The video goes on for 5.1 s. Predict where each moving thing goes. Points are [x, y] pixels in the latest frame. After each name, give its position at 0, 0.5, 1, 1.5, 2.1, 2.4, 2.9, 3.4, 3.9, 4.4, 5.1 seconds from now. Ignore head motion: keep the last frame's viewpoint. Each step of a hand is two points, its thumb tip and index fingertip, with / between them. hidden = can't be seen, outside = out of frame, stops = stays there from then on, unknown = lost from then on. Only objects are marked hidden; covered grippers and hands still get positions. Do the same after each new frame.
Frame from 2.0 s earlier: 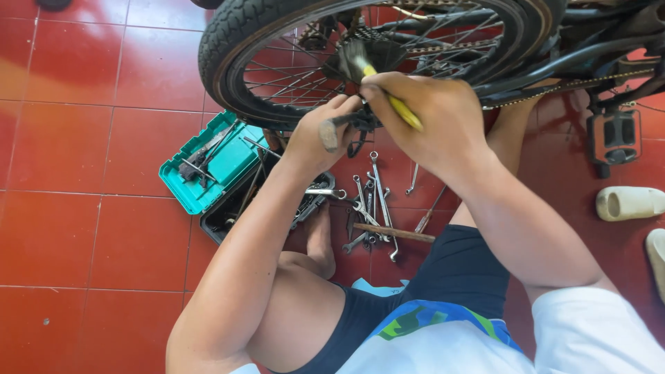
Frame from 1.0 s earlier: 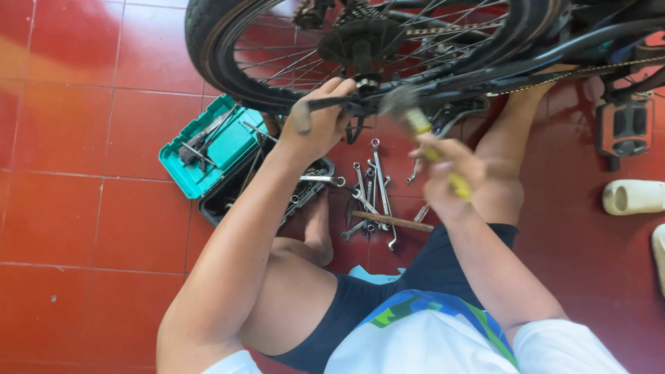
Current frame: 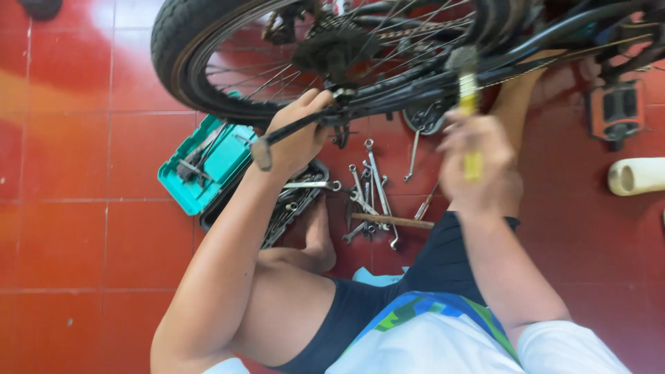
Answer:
yellow-handled brush: [469, 109] [603, 91] [530, 114] [437, 140] [413, 134] [358, 162] [372, 133] [376, 140] [375, 136] [375, 131] [419, 163]
black bicycle kickstand: [295, 127] [274, 123] [266, 126] [283, 128] [292, 138] [288, 133] [286, 138] [293, 143] [286, 150] [298, 200] [392, 213]
left hand: [324, 129]/[329, 109] [318, 117]/[324, 108] [320, 118]/[322, 109] [324, 120]/[321, 115] [321, 131]/[322, 117] [324, 130]/[322, 115] [321, 132]/[323, 112] [319, 133]/[324, 110] [319, 128]/[317, 113] [319, 129]/[329, 114] [331, 191]/[337, 193]
right hand: [469, 123]/[466, 128] [586, 100]/[575, 92] [532, 117]/[509, 105] [431, 136]/[425, 137] [404, 132]/[394, 132] [352, 164]/[350, 159] [369, 135]/[371, 129] [388, 134]/[375, 120] [346, 136]/[356, 135] [375, 141]/[370, 128] [421, 159]/[412, 165]

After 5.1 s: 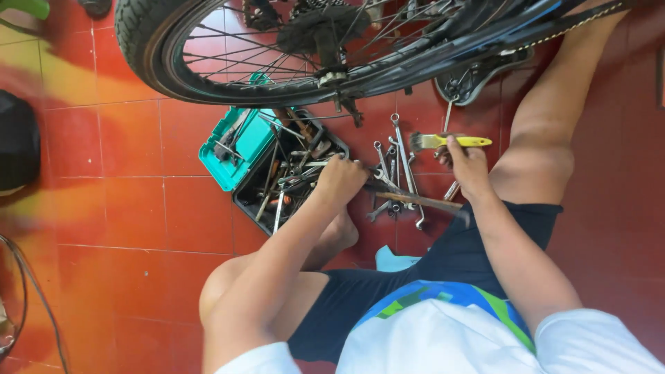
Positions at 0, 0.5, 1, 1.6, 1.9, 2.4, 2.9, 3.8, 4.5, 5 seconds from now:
yellow-handled brush: [450, 141] [450, 145] [448, 145] [401, 99] [393, 106] [339, 104] [407, 100] [426, 90] [396, 91] [433, 122]
black bicycle kickstand: [416, 197] [394, 186] [415, 177] [399, 169] stops
bicycle rear wheel: [323, 27] [323, 27] [323, 27] [323, 27] [327, 31] [320, 36] [326, 29] [332, 24] [329, 28] [345, 36]
left hand: [352, 174]/[359, 175] [355, 192]/[359, 193] [380, 188]/[377, 179] [210, 104]/[167, 103] [194, 85]/[161, 70] [184, 81]/[163, 65] [190, 90]/[166, 71] [199, 79]/[162, 58] [193, 76]/[161, 61] [201, 77]/[179, 74]
right hand: [452, 136]/[444, 143] [446, 146]/[445, 146] [440, 146]/[440, 138] [394, 103]/[395, 88] [385, 108]/[390, 91] [351, 111]/[337, 97] [411, 103]/[411, 92] [440, 93]/[445, 89] [396, 99]/[393, 93] [438, 124]/[435, 109]

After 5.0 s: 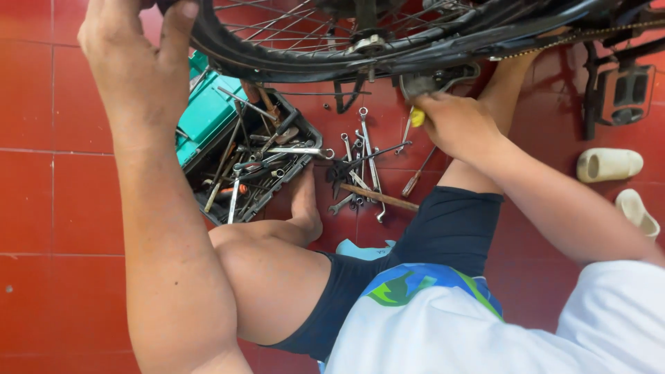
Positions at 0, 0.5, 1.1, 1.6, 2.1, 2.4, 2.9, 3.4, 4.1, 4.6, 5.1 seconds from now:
yellow-handled brush: [417, 115] [393, 100] [371, 77] [378, 81] [324, 73] [336, 81] [325, 73] [335, 62] [388, 153] [349, 185] [349, 185]
bicycle rear wheel: [366, 4] outside outside outside outside outside [361, 7] [352, 22] [287, 51] outside outside
silver offset ring wrench: [405, 132] [405, 132] [405, 132] [405, 132] [405, 132] [405, 132] [405, 132] [405, 132] [405, 132] [405, 132] [404, 100]
left hand: [190, 3]/outside [186, 17]/outside [168, 22]/outside [170, 36]/[153, 9] [183, 50]/[157, 15] [188, 55]/[161, 21] [190, 62]/[169, 27] [182, 56]/[169, 33] [182, 62]/[167, 33] [147, 55]/[141, 40] [143, 52]/[140, 43]
right hand: [422, 117]/[419, 102] [390, 113]/[383, 100] [360, 89]/[350, 72] [365, 89]/[356, 75] [351, 98]/[331, 81] [338, 92]/[328, 77] [334, 72]/[321, 66] [330, 81]/[320, 70] [387, 149]/[383, 153] [379, 151]/[384, 138] [380, 136]/[377, 131]

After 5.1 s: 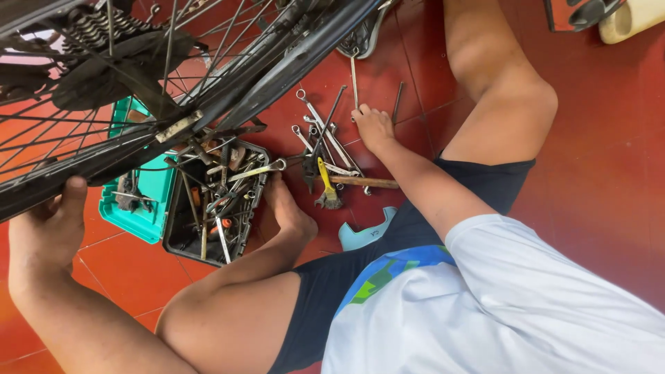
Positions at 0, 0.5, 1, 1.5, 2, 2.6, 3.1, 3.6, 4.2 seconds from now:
bicycle rear wheel: [123, 64] [144, 61] [134, 64] [131, 78] [131, 80] [157, 72] hidden hidden [170, 70]
silver offset ring wrench: [354, 83] [355, 117] [384, 143] [395, 128] stops
left hand: [73, 186]/[69, 178] [71, 194]/[69, 189] [16, 209]/outside outside outside [6, 176]/outside unknown
right hand: [359, 120]/[356, 115] [354, 148]/[356, 146] [358, 149]/[363, 144] [344, 151]/[344, 147] [340, 150]/[343, 147] [357, 159]/[361, 150] [364, 177]/[367, 165] [353, 176]/[357, 165] [335, 180]/[336, 165]

